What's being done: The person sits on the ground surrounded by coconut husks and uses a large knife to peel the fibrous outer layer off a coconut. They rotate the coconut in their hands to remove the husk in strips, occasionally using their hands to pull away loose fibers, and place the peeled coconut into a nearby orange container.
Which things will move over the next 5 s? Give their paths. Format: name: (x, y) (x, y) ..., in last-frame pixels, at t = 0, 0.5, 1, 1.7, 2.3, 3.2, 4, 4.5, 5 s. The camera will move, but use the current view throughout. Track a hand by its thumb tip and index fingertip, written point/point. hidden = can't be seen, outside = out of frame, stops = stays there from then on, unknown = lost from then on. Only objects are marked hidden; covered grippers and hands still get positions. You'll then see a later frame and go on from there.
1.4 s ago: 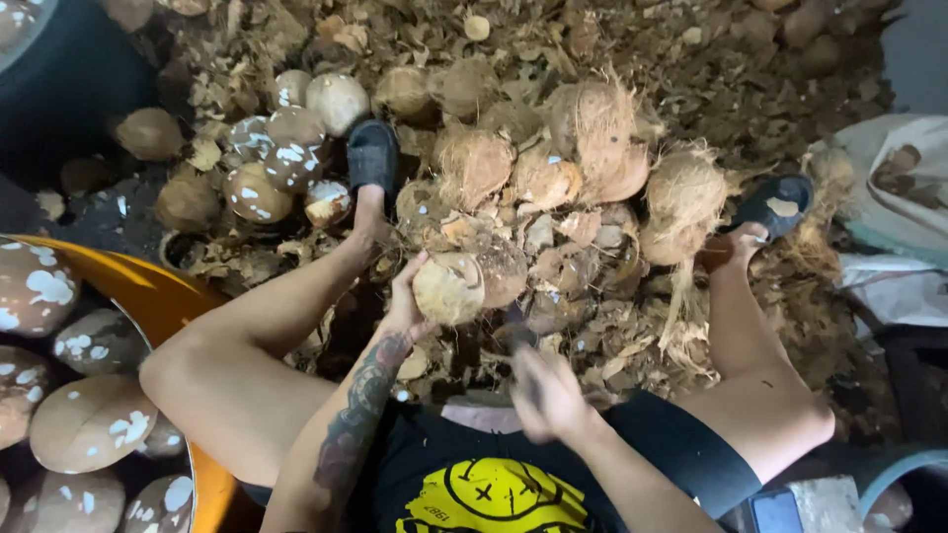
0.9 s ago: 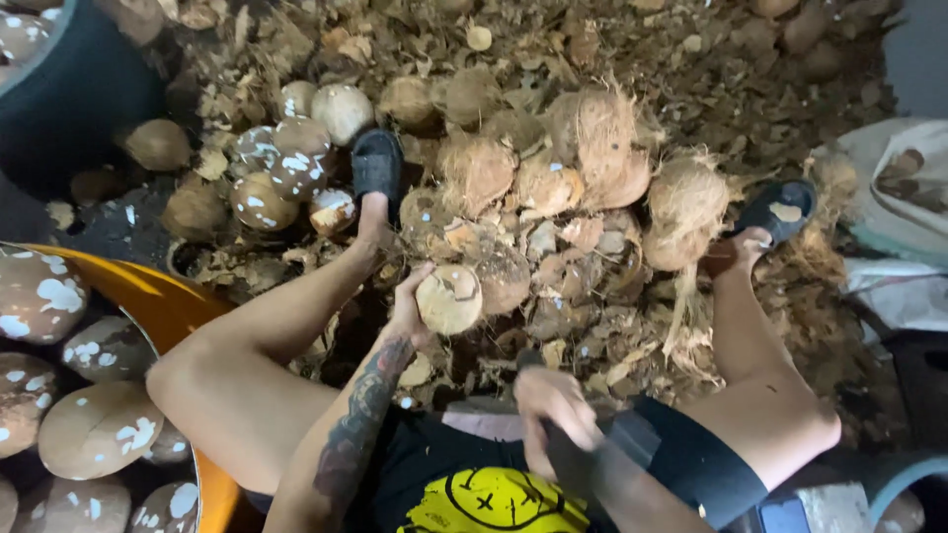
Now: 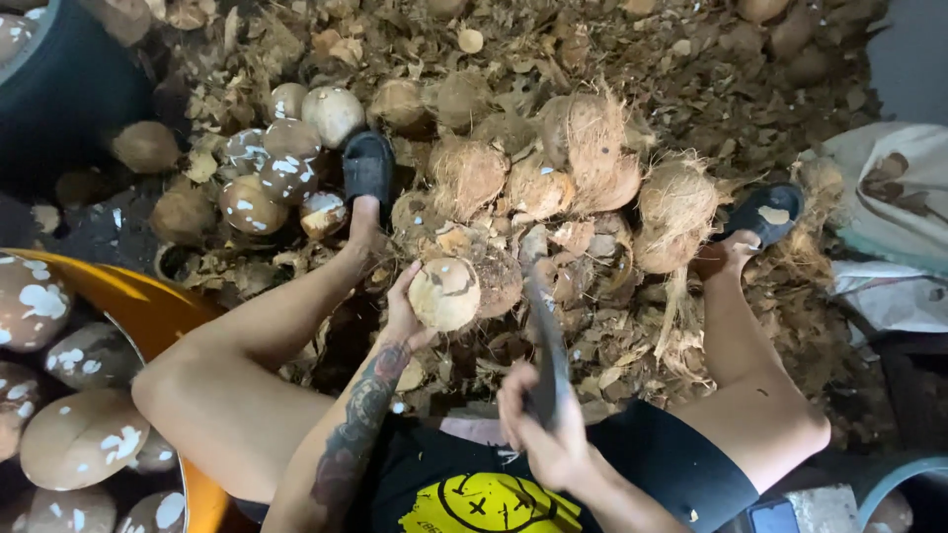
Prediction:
pale tan coconut: (444, 293) (440, 311) (435, 295) (437, 288) (426, 283) (437, 287) (432, 301) stops
large curved knife: (547, 341) (543, 349) (476, 345) (515, 346) (498, 324) (475, 375) (502, 348) (482, 350) (611, 356)
left hand: (416, 264)/(456, 268) (414, 268)/(454, 275) (405, 262)/(441, 264) (408, 266)/(441, 262) (400, 260)/(439, 255) (418, 257)/(446, 259) (401, 278)/(440, 269) (416, 272)/(446, 267) (405, 275)/(432, 271)
right hand: (527, 395)/(538, 411) (528, 392)/(530, 400) (494, 392)/(493, 393) (510, 375)/(506, 385) (474, 388)/(478, 383) (500, 399)/(491, 368) (504, 375)/(506, 387) (494, 385)/(492, 396) (527, 401)/(531, 411)

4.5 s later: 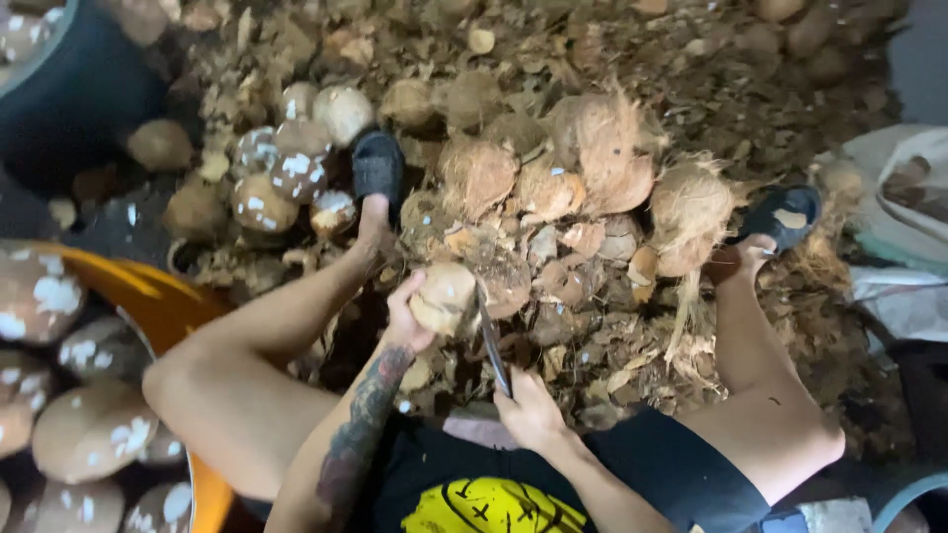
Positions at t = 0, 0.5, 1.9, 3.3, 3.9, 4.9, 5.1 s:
large curved knife: (492, 348) (625, 360) (506, 339) (607, 428) (584, 451) (519, 340) (607, 413)
left hand: (426, 268)/(457, 264) (416, 271)/(443, 267) (406, 261)/(445, 262) (425, 273)/(452, 280) (432, 272)/(447, 267) (425, 269)/(449, 268) (431, 264)/(453, 271)
right hand: (503, 383)/(501, 394) (538, 403)/(541, 413) (506, 378)/(506, 386) (516, 403)/(527, 352) (508, 403)/(519, 409) (518, 378)/(511, 384) (522, 395)/(515, 399)

